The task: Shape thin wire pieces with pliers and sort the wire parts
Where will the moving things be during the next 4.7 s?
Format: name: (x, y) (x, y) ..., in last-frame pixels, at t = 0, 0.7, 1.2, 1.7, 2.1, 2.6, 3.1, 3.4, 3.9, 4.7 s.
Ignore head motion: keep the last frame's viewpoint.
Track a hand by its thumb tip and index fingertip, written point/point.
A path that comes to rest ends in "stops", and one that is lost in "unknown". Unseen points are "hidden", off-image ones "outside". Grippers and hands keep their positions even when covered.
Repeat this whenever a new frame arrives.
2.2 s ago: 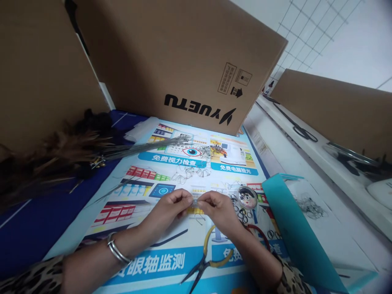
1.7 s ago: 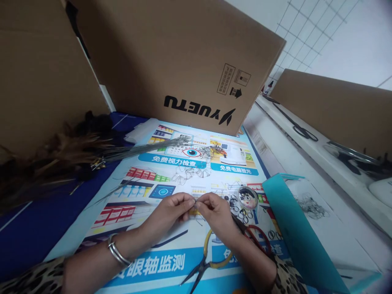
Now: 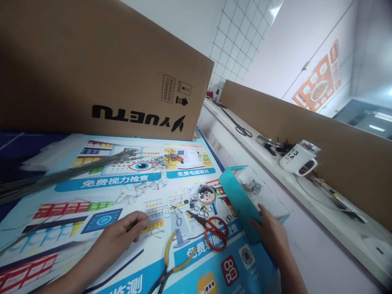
teal cardboard box: (251, 198) (226, 167) (222, 162) (220, 166) (222, 165) (226, 176) (229, 183) (228, 184) stops
tangled clump of thin wire parts: (252, 186) (223, 161) (210, 161) (209, 162) (210, 163) (212, 172) (214, 179) (211, 178) (216, 186) (216, 186)
left hand: (149, 221)/(148, 223) (154, 223)/(151, 229) (153, 222)/(149, 229) (153, 223)/(153, 223) (148, 223)/(152, 215) (186, 203)/(195, 192) (204, 193)/(208, 193) (203, 196)/(207, 195) (203, 199)/(207, 198) (202, 199)/(208, 196)
right hand: (256, 217)/(259, 205) (233, 192)/(232, 195) (228, 188)/(227, 185) (227, 192)/(225, 190) (229, 193)/(227, 192) (229, 211)/(228, 206) (231, 209)/(228, 207) (214, 192)/(206, 177) (233, 181)/(227, 167) (221, 174)/(222, 173)

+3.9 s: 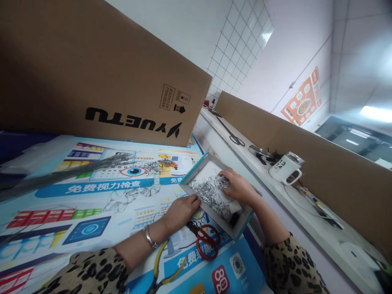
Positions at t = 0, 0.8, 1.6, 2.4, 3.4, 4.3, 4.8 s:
tangled clump of thin wire parts: (209, 193) (209, 194) (208, 193) (206, 193) (203, 188) (213, 181) (221, 180)
left hand: (196, 206)/(200, 205) (195, 206)/(201, 203) (197, 206)/(204, 202) (197, 205)/(204, 201) (199, 204)/(204, 201) (199, 203)/(205, 200) (206, 195)/(211, 195)
right hand: (226, 189)/(220, 174) (215, 181)/(216, 181) (209, 179)/(208, 175) (218, 196)/(217, 195) (207, 207)/(202, 197) (222, 193)/(219, 188) (228, 184)/(223, 179)

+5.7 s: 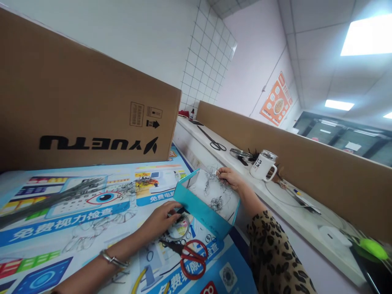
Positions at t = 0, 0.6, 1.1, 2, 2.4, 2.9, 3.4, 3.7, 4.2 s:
tangled clump of thin wire parts: (213, 180) (181, 188) (131, 227) (142, 227) (146, 224) (140, 238) (141, 244) stops
left hand: (180, 213)/(184, 206) (137, 212)/(141, 206) (121, 210)/(132, 211) (137, 207)/(147, 203) (137, 196)/(146, 196) (121, 221)/(128, 223) (126, 234)/(131, 236) stops
right hand: (220, 177)/(218, 175) (189, 183)/(184, 181) (137, 232)/(127, 233) (161, 202)/(155, 203) (167, 193)/(161, 194) (173, 189)/(168, 190) (214, 152)/(209, 149) (218, 167)/(215, 166) (202, 203)/(196, 201)

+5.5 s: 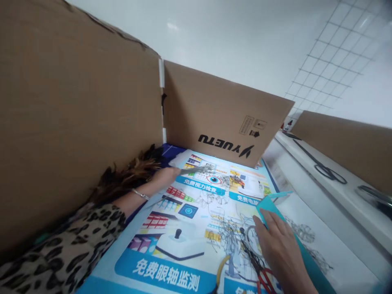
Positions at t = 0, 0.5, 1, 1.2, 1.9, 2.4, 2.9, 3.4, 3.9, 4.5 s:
teal cardboard box: (300, 243) (307, 245) (307, 245) (307, 245) (310, 241) (323, 256) (325, 260) stops
tangled clump of thin wire parts: (230, 235) (230, 235) (230, 235) (230, 235) (230, 235) (230, 235) (230, 235) (230, 235) (228, 233) (233, 228)
right hand: (263, 232)/(254, 217) (252, 241)/(248, 233) (257, 241)/(251, 237) (258, 241)/(252, 238) (293, 246)/(293, 230) (316, 261)/(316, 249) (264, 248)/(258, 241) (242, 234)/(237, 223) (239, 233)/(236, 226) (247, 215)/(244, 214)

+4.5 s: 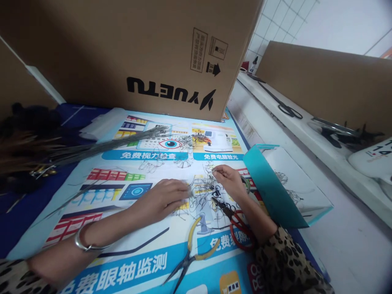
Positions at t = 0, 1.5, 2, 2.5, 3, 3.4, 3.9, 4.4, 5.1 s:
tangled clump of thin wire parts: (203, 191) (209, 199) (205, 199) (205, 200) (204, 196) (204, 201) (204, 197) (204, 194) (212, 191)
small bent wire piece: hidden (204, 179) (202, 184) (201, 186) (197, 180) (200, 184) (199, 191) (200, 187) (200, 191)
left hand: (183, 202)/(192, 197) (203, 182)/(203, 182) (200, 184)/(199, 183) (198, 184)/(201, 185) (195, 180)/(194, 183) (198, 182)/(197, 189) (194, 191)/(194, 197) (196, 188)/(197, 192) (196, 196)/(194, 203)
right hand: (217, 173)/(214, 173) (209, 181)/(204, 188) (208, 181)/(205, 187) (205, 186)/(203, 188) (210, 179)/(206, 182) (203, 186)/(201, 185) (209, 190)/(201, 191) (208, 188)/(201, 188) (211, 192)/(205, 194)

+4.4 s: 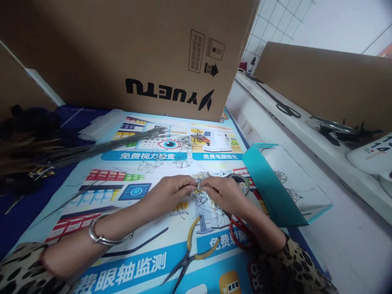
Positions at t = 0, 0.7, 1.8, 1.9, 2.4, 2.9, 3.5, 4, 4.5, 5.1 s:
tangled clump of thin wire parts: (202, 192) (211, 189) (180, 194) stops
small bent wire piece: (198, 186) (199, 191) (184, 179) (184, 179) (183, 179) (184, 179) (190, 181) (191, 184) (186, 181) (191, 185)
left hand: (194, 187)/(196, 191) (195, 195)/(193, 202) (179, 175)/(182, 181) (179, 174)/(182, 180) (177, 175)/(181, 180) (178, 175)/(182, 180) (184, 180)/(188, 188) (185, 183)/(192, 189) (184, 180)/(184, 190) (187, 183)/(189, 194)
right hand: (206, 187)/(200, 187) (210, 191)/(203, 193) (208, 177)/(209, 172) (207, 179)/(209, 174) (202, 169)/(203, 166) (207, 164)/(207, 166) (196, 170)/(198, 171) (199, 172)/(199, 172) (191, 179)/(188, 173) (196, 177)/(194, 180)

